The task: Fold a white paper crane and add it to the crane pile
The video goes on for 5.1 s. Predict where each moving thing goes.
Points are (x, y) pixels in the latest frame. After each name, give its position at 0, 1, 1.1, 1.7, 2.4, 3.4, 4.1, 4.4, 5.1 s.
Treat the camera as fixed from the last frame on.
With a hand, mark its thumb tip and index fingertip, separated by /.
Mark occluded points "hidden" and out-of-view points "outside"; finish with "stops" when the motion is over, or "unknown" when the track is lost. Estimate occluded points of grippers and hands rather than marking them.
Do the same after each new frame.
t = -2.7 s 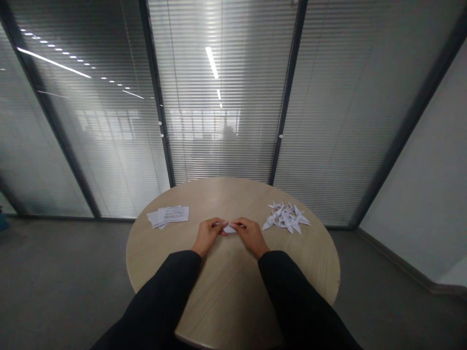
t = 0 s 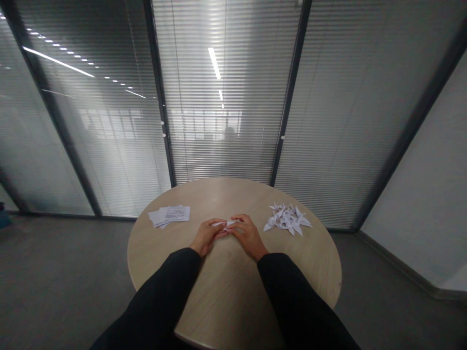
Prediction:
right hand: (229, 229)/(227, 228) (233, 226)/(235, 227) (233, 226)/(235, 228) (232, 226)/(235, 227) (233, 225)/(232, 228) (236, 221)/(234, 223) (229, 228)/(229, 230) stops

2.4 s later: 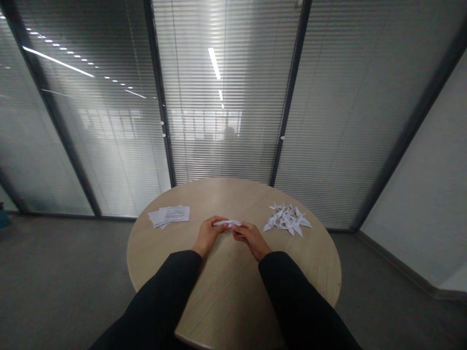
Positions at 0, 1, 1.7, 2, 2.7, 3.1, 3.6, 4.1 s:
right hand: (233, 225)/(231, 228) (236, 222)/(234, 223) (229, 228)/(229, 230) (228, 229)/(228, 233) (225, 229)/(226, 234) (230, 226)/(229, 232) (228, 229)/(228, 235) (226, 230)/(222, 234)

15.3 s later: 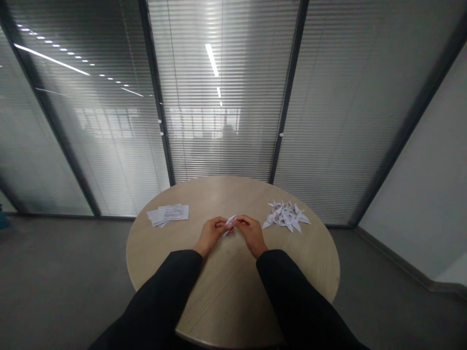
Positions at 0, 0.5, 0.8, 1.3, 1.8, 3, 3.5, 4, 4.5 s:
left hand: (234, 226)/(231, 226) (233, 226)/(231, 227) (234, 227)/(233, 228) (234, 227)/(233, 228) (234, 227)/(232, 231) (231, 223)/(227, 218) (229, 221)/(222, 208) (226, 216)/(227, 220) (221, 213)/(225, 222)
right hand: (233, 220)/(232, 222) (234, 220)/(232, 220) (232, 220)/(233, 223) (233, 220)/(233, 223) (234, 219)/(234, 222) (233, 220)/(234, 225) (227, 227)/(228, 231) (226, 229)/(226, 236) (225, 231)/(224, 237)

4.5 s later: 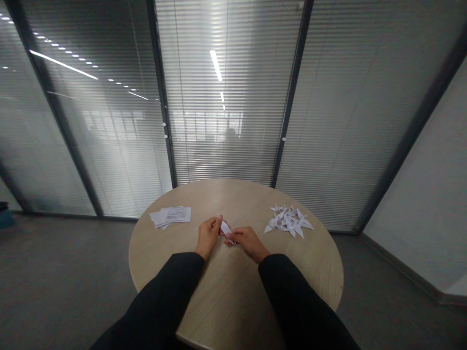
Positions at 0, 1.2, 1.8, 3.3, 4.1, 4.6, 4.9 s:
left hand: (223, 216)/(227, 225) (234, 225)/(234, 222) (233, 225)/(235, 224) (237, 231)/(237, 234) (236, 228)/(239, 235) stops
right hand: (226, 234)/(226, 241) (226, 234)/(226, 241) (227, 235)/(226, 242) (236, 226)/(239, 226) (237, 224)/(236, 227) stops

